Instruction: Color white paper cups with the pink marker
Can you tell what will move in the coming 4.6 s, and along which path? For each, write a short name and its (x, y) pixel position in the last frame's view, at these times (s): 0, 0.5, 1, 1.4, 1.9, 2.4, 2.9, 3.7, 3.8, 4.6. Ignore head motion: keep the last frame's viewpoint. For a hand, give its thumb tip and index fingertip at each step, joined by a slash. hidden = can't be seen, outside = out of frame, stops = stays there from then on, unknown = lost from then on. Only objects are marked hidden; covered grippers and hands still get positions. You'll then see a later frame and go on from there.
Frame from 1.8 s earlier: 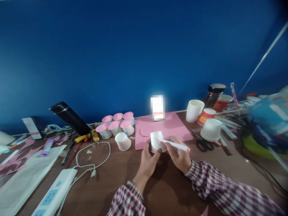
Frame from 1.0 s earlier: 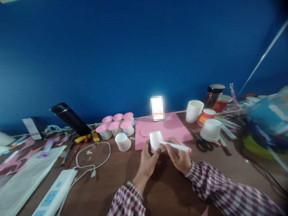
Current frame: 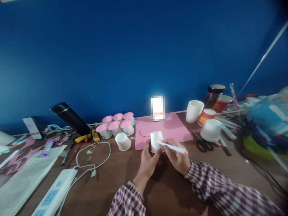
white paper cup: (157, 141) (157, 141) (157, 141) (157, 141) (157, 141) (154, 139) (153, 139) (154, 139) (154, 139) (150, 141)
left hand: (161, 148)/(156, 139) (161, 148)/(155, 139) (161, 148)/(156, 139) (161, 147)/(155, 139) (160, 147)/(155, 139) (154, 145)/(151, 137) stops
right hand: (165, 145)/(162, 144) (165, 147)/(162, 146) (165, 146)/(162, 145) (165, 146)/(162, 145) (166, 145)/(163, 144) (169, 141)/(167, 136) (164, 144)/(162, 138) (166, 144)/(161, 140) (166, 144)/(161, 141) (165, 146)/(160, 141)

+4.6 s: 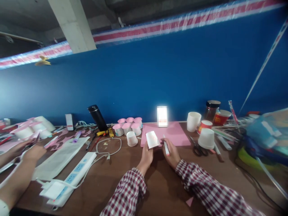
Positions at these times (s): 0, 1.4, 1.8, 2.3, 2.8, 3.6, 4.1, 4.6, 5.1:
left hand: (156, 143)/(156, 141) (154, 145)/(152, 140) (154, 145)/(153, 139) (161, 148)/(157, 138) (155, 143)/(155, 137) stops

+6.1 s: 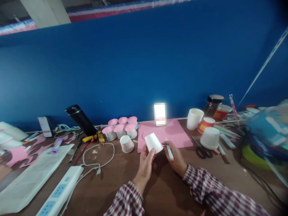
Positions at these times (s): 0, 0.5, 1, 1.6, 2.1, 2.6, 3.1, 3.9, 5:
pink marker with white barrel: (170, 151) (176, 150) (178, 155) (174, 166) (176, 155) (179, 155) (178, 155) stops
left hand: (154, 148)/(153, 142) (154, 148)/(153, 142) (154, 148)/(153, 143) (148, 145)/(155, 146) (156, 148)/(156, 144) (158, 150)/(156, 143) (160, 152)/(159, 144) stops
right hand: (165, 147)/(162, 145) (170, 146)/(166, 139) (171, 151)/(167, 145) (166, 160)/(161, 156) (169, 152)/(167, 150) (171, 152)/(168, 150) (170, 152)/(167, 151) stops

